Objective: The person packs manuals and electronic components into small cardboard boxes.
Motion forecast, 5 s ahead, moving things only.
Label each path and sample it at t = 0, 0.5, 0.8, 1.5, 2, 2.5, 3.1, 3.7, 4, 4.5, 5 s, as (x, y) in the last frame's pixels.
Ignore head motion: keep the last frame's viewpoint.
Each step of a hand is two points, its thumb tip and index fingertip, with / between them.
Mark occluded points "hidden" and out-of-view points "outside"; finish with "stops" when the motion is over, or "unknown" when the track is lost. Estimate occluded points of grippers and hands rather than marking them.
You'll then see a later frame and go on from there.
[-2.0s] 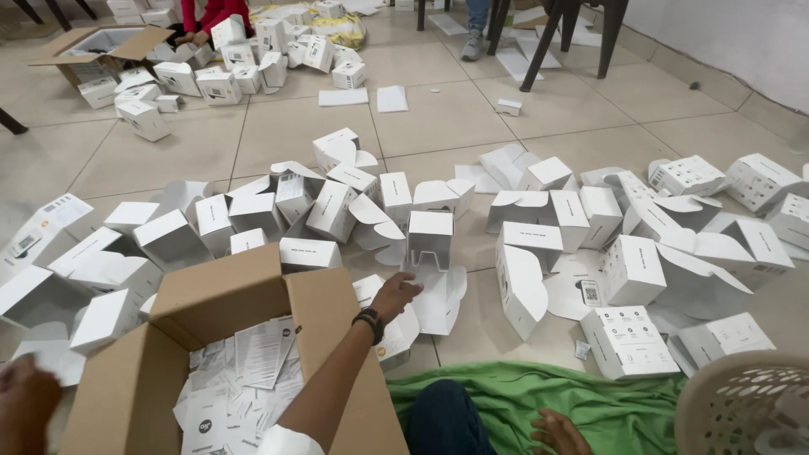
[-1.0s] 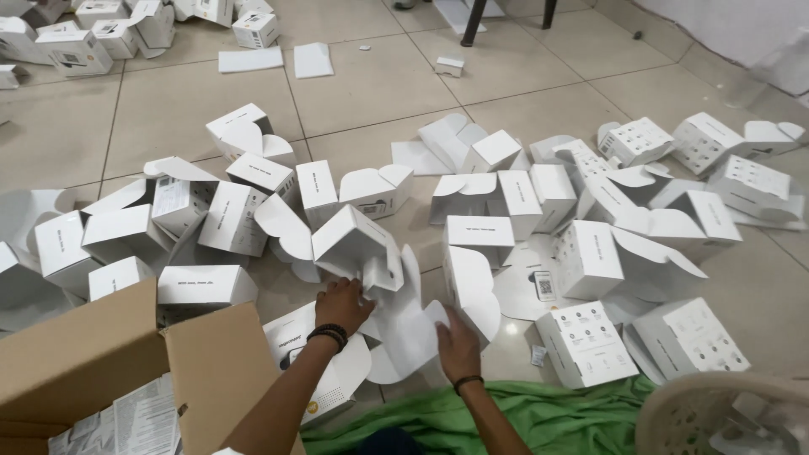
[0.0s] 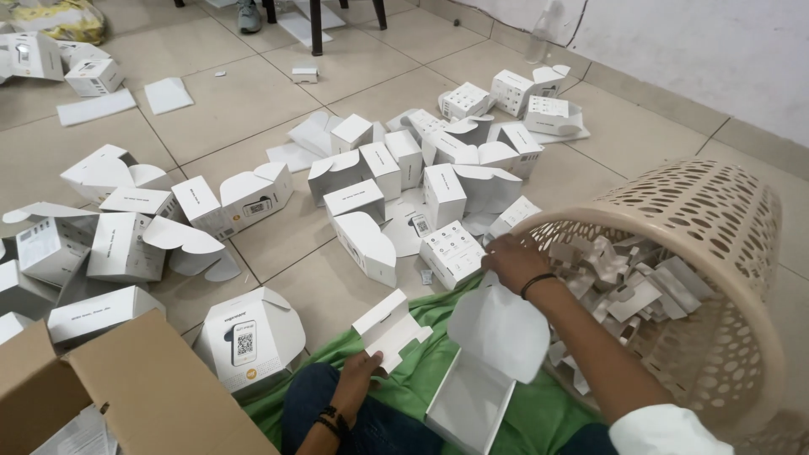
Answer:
folded white cardboard insert: (392, 330) (367, 323) stops
left hand: (379, 352)/(386, 362) (382, 355)/(381, 355) (317, 396)/(319, 381) (247, 433)/(244, 412) (540, 403)/(543, 386) (421, 387)/(424, 369) outside outside outside outside outside
right hand: (502, 269)/(490, 269) (417, 354)/(417, 342) (330, 385)/(323, 370) outside/(276, 435) (563, 396)/(565, 382) (429, 375)/(428, 358) outside outside outside outside outside

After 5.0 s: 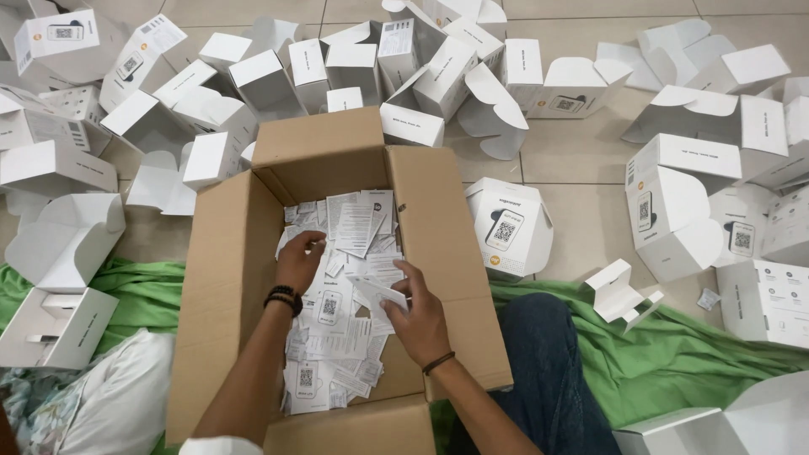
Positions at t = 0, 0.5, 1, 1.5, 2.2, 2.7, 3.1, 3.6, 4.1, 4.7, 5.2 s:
bunch of white paper manuals: (378, 297) (374, 316) (496, 322) outside outside outside outside hidden hidden hidden hidden
left hand: (322, 243)/(322, 236) (318, 234)/(300, 221) (514, 320)/(524, 306) outside outside outside (736, 443)/(741, 413) outside outside outside outside
right hand: (384, 303)/(392, 273) (389, 306)/(391, 298) (532, 321)/(524, 309) outside outside outside outside outside outside outside outside

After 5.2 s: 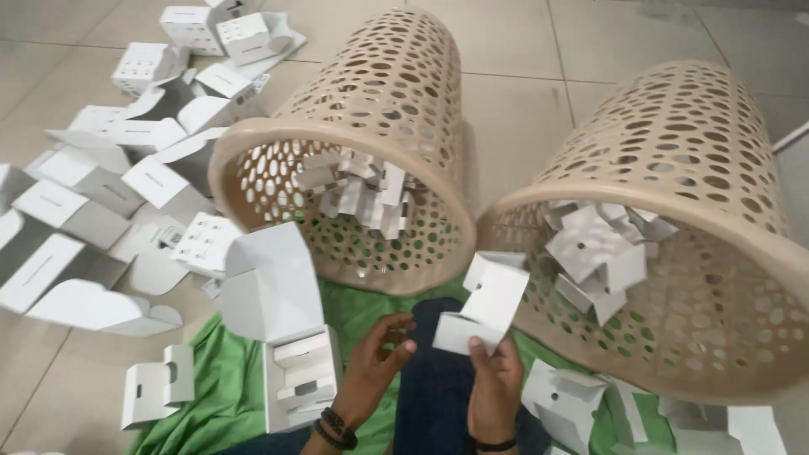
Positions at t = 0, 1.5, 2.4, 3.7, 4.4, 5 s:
white cardboard tray with round hole: (483, 303) (297, 372) (289, 387) (281, 393) (286, 395) (297, 383)
left hand: (413, 340)/(411, 317) (279, 414)/(268, 351) (270, 418)/(266, 360) (277, 424)/(260, 377) (280, 426)/(261, 377) (275, 397)/(270, 376)
right hand: (476, 338)/(478, 321) (327, 390)/(317, 325) (318, 404)/(307, 342) (304, 419)/(278, 359) (306, 422)/(278, 370) (322, 419)/(301, 359)

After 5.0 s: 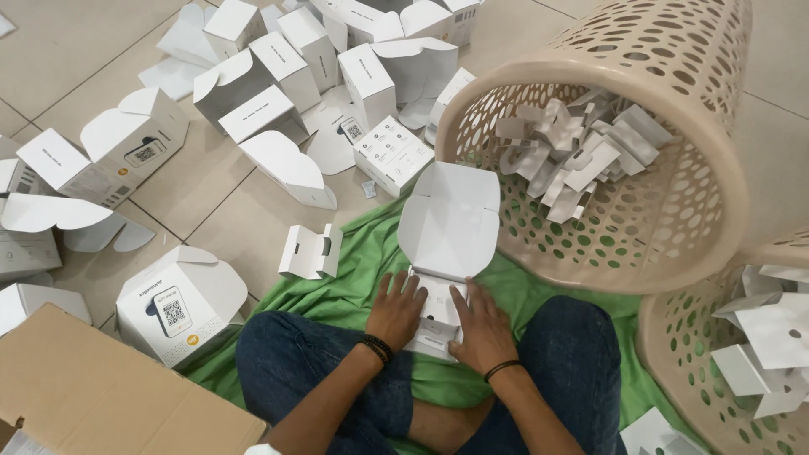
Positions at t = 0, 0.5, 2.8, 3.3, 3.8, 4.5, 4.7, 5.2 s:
white product box with hinged lid: (274, 144) (274, 144) (274, 144) (274, 144) (280, 153) (418, 266) (427, 279) (427, 280)
left hand: (415, 309)/(419, 290) (394, 234)/(387, 225) outside (180, 203)/(184, 202) (257, 210)/(239, 190) (381, 252)/(380, 256) (399, 270)/(403, 291) (405, 293)/(393, 285)
right hand: (450, 349)/(450, 289) (515, 233)/(504, 227) unknown

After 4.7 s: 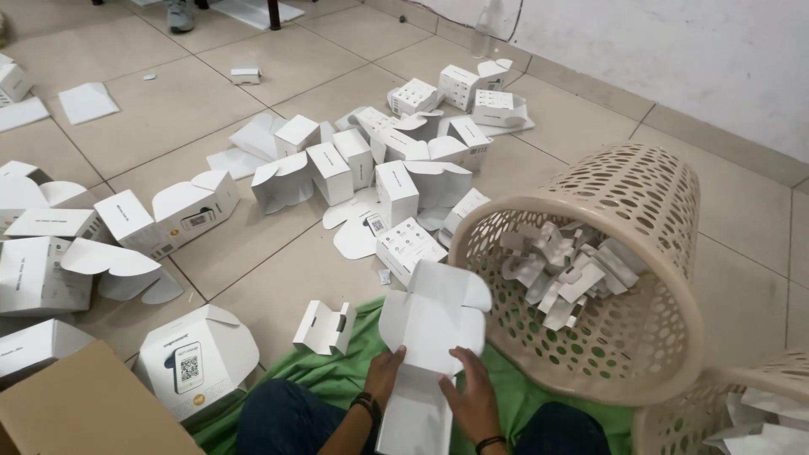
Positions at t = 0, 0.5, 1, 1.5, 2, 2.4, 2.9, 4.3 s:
bunch of white paper manuals: hidden hidden hidden outside outside outside outside (413, 397)
left hand: (403, 345)/(403, 367) (405, 369)/(394, 361) (403, 384)/(393, 360) outside outside outside outside (394, 386)/(392, 376)
right hand: (443, 377)/(456, 350) (437, 414)/(444, 378) (451, 403)/(452, 378) outside outside outside outside (416, 380)/(414, 366)

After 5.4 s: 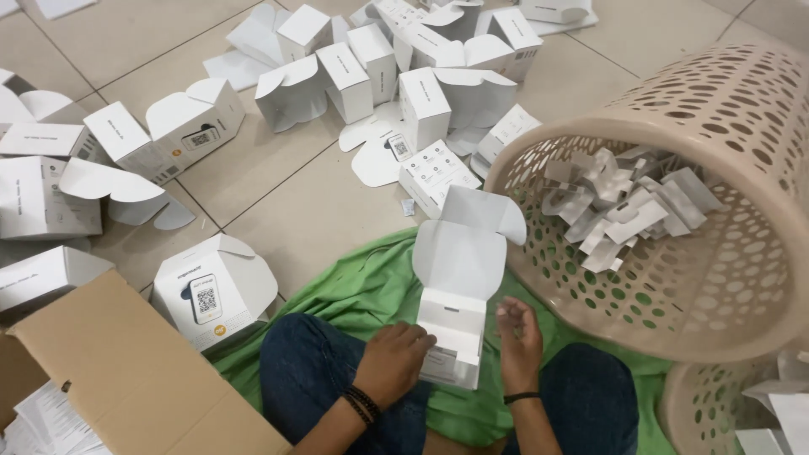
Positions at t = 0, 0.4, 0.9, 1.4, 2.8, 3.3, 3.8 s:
folded white cardboard insert with slot: (450, 329) (456, 326) (449, 328) (470, 337) (476, 343) (476, 343) hidden
white cardboard tray with round hole: (794, 411) (794, 411) (794, 411) (794, 411) outside (575, 379) (454, 339)
left hand: (418, 350)/(429, 337) (425, 337)/(429, 330) (427, 340)/(432, 320) (466, 348)/(464, 311) (710, 431)/(713, 419) (561, 382)/(565, 303) (427, 347)/(424, 296)
right hand: (498, 311)/(500, 301) (487, 328)/(489, 318) (455, 352)/(455, 334) (478, 332)/(480, 317) outside (638, 428)/(652, 357) (494, 354)/(493, 301)

